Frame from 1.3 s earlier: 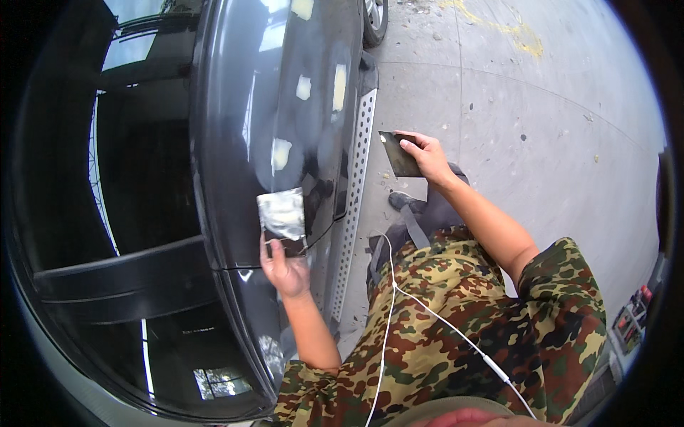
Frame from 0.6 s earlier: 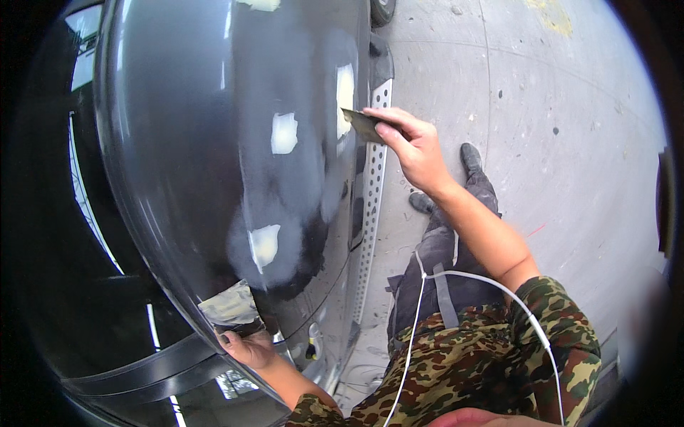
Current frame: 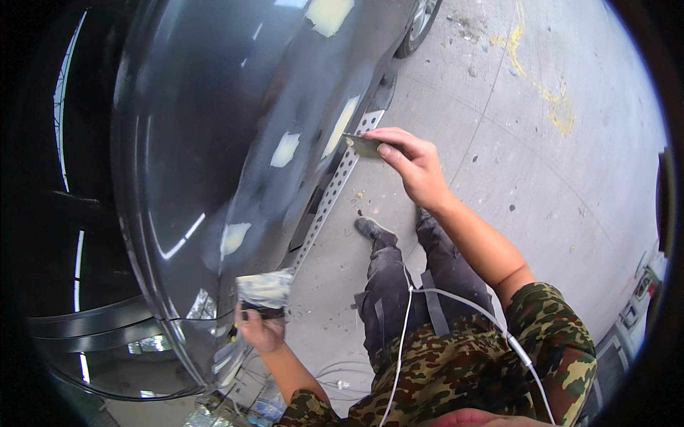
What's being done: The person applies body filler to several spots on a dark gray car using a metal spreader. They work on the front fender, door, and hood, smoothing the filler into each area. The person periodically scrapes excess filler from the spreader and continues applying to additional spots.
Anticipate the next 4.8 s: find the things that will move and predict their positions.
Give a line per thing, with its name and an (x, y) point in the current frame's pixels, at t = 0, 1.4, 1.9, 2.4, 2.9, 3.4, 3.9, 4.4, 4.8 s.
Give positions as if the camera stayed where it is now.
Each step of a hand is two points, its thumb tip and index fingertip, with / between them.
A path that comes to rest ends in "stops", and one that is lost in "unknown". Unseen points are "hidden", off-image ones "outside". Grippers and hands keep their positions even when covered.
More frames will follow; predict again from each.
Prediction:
wide metal spreader: (366, 146) (324, 89) (336, 92) (335, 96) (332, 91) (326, 95) (327, 85) (342, 97) (326, 95)
putty knife loaded with filler: (263, 295) (347, 259) (354, 254) (358, 254) (360, 254) stops
left hand: (249, 314)/(241, 288) (332, 270)/(337, 255) (338, 266)/(344, 250) (342, 264)/(348, 249) (343, 265)/(350, 249) (345, 268)/(351, 252) stops
right hand: (380, 150)/(368, 136) (321, 130)/(308, 132) (333, 133)/(319, 135) (328, 133)/(315, 136) (329, 125)/(315, 126) (324, 133)/(309, 135) (333, 124)/(318, 127) (337, 132)/(323, 134) (328, 133)/(311, 134)

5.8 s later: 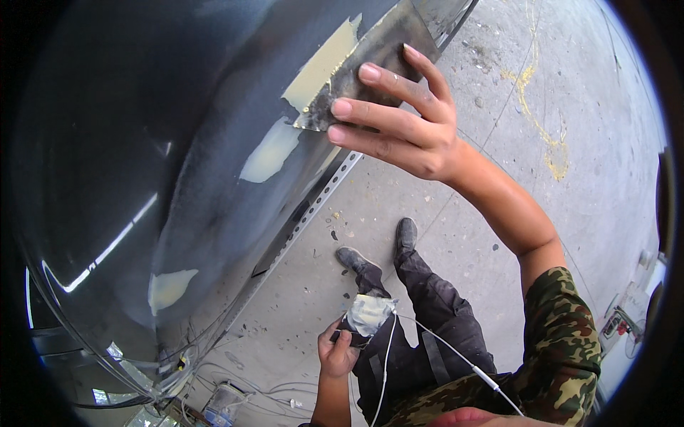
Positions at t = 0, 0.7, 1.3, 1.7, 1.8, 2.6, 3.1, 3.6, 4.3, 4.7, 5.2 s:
wide metal spreader: (370, 73) (376, 76) (372, 55) (387, 75) (408, 83) (369, 81) (397, 67) (374, 73) (436, 93) (387, 56) (381, 86)
putty knife loaded with filler: (366, 317) (367, 317) (370, 318) (371, 318) (371, 320) (373, 321) (374, 321) (371, 319) (372, 345) (369, 327) (368, 322)
right hand: (353, 137)/(326, 133) (362, 144)/(339, 139) (370, 123)/(345, 115) (373, 132)/(351, 127) (388, 143)/(368, 143) (363, 141)/(343, 136) (389, 141)/(369, 142) (365, 140)/(344, 133) (416, 180)/(393, 173) (373, 140)/(345, 137) (374, 154)/(352, 147)

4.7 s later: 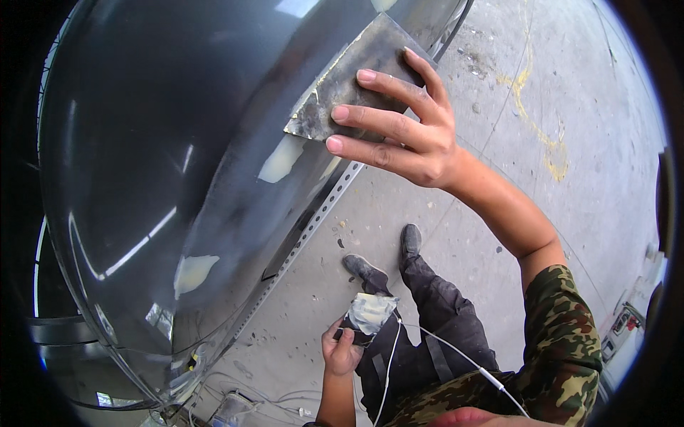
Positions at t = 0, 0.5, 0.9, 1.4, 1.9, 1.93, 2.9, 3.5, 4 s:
wide metal spreader: (361, 82) (364, 103) (380, 93) (372, 100) (351, 96) (352, 97) (346, 85) (403, 144) hidden
putty knife loaded with filler: (368, 316) (368, 313) (368, 314) (366, 312) (362, 305) (362, 304) (364, 310) (353, 359) outside
left hand: (348, 331)/(354, 309) (348, 327)/(355, 306) (348, 327)/(355, 306) (346, 325)/(354, 305) (343, 317)/(352, 298) (343, 316)/(352, 298) (344, 321)/(351, 302) (330, 377)/(337, 349) outside
right hand: (356, 147)/(332, 145) (361, 159)/(342, 154) (368, 151)/(353, 153) (361, 148)/(342, 147) (346, 147)/(328, 145) (346, 148)/(328, 144) (350, 138)/(332, 139) (417, 195)/(394, 184) unknown

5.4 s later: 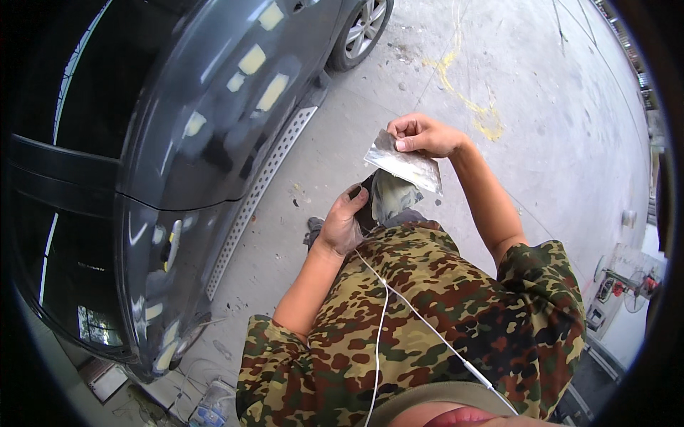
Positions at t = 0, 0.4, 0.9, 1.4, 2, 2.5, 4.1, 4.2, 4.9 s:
wide metal spreader: (404, 163) (416, 167) (380, 147) (373, 156) (338, 160) (272, 232) (235, 280) (222, 264) (208, 219)
putty knife loaded with filler: (387, 200) (362, 193) (329, 160) (344, 172) (294, 195) (262, 295) (136, 289) (129, 267) (122, 244)
left hand: (367, 183)/(386, 176) (336, 192)/(353, 180) (317, 186)/(311, 159) (345, 177)/(340, 152) (290, 208)/(285, 195) (263, 292)/(264, 293) (133, 293)/(138, 287) (121, 275)/(126, 270) (126, 244)/(119, 246)
right hand: (397, 145)/(402, 146) (406, 155)/(413, 153) (393, 152)/(388, 132) (381, 154)/(375, 137) (352, 153)/(342, 144) (277, 217)/(276, 212) (239, 281)/(240, 272) (223, 264)/(224, 256) (211, 219)/(211, 214)

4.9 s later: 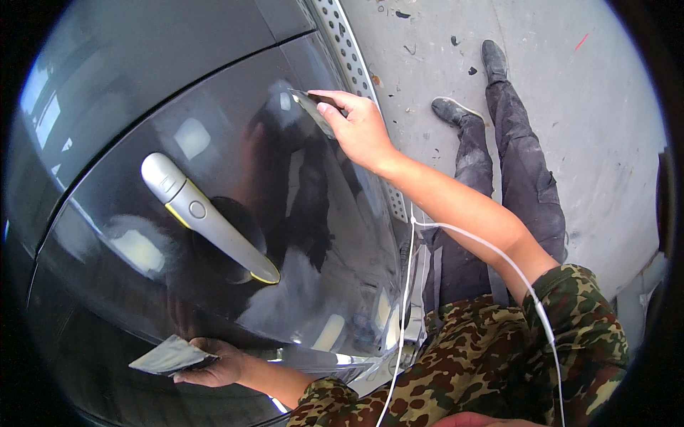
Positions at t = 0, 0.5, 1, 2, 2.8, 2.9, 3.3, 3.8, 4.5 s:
wide metal spreader: (315, 111) (300, 99) (313, 97) (309, 97) (308, 87) (302, 85) (287, 100) (308, 82) (314, 92)
left hand: (188, 341)/(167, 372) (175, 374)/(152, 351) (177, 374)/(154, 356) (177, 373)/(148, 347) (188, 349)/(150, 362) (183, 368)/(146, 355) (181, 374)/(149, 357) (189, 373)/(151, 357) (184, 367)/(155, 343)
right hand: (322, 106)/(313, 94) (306, 103)/(301, 89) (324, 96)/(318, 84) (321, 96)/(315, 84) (318, 85)/(310, 75) (314, 86)/(306, 75) (306, 104)/(297, 92) (317, 86)/(310, 79) (325, 92)/(317, 82)

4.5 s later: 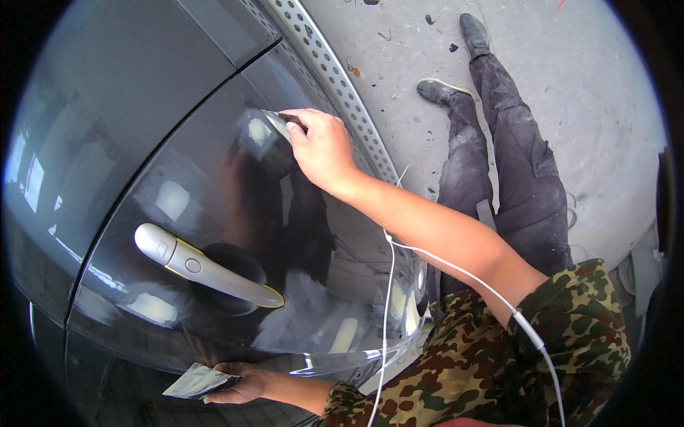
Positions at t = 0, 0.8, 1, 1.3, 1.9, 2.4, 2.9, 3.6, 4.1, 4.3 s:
wide metal spreader: (282, 125) (232, 196) (197, 213) (209, 245) (228, 265) (229, 314) (302, 410) hidden hidden outside
putty knife loaded with filler: (201, 382) (217, 378) (225, 379) (224, 377) (218, 378) (224, 381) (239, 409) (268, 376) (311, 380) (336, 375)
dark gray rear car door: (166, 327) (166, 327) (166, 327) (166, 327) (166, 327) (166, 327) (166, 327) (246, 330) (254, 312) (256, 297)
left hand: (210, 393)/(183, 377) (218, 385)/(201, 387) (225, 386)/(208, 391) (225, 397)/(205, 385) (217, 403)/(198, 376) (226, 407)/(221, 384) (234, 410)/(236, 399) (263, 382)/(266, 362) (311, 386)/(309, 366) (336, 376)/(329, 361)
right hand: (293, 124)/(284, 114) (240, 189)/(224, 171) (209, 210)/(189, 192) (204, 236)/(189, 216) (219, 258)/(201, 230) (213, 316)/(197, 278) outside/(266, 401) unknown

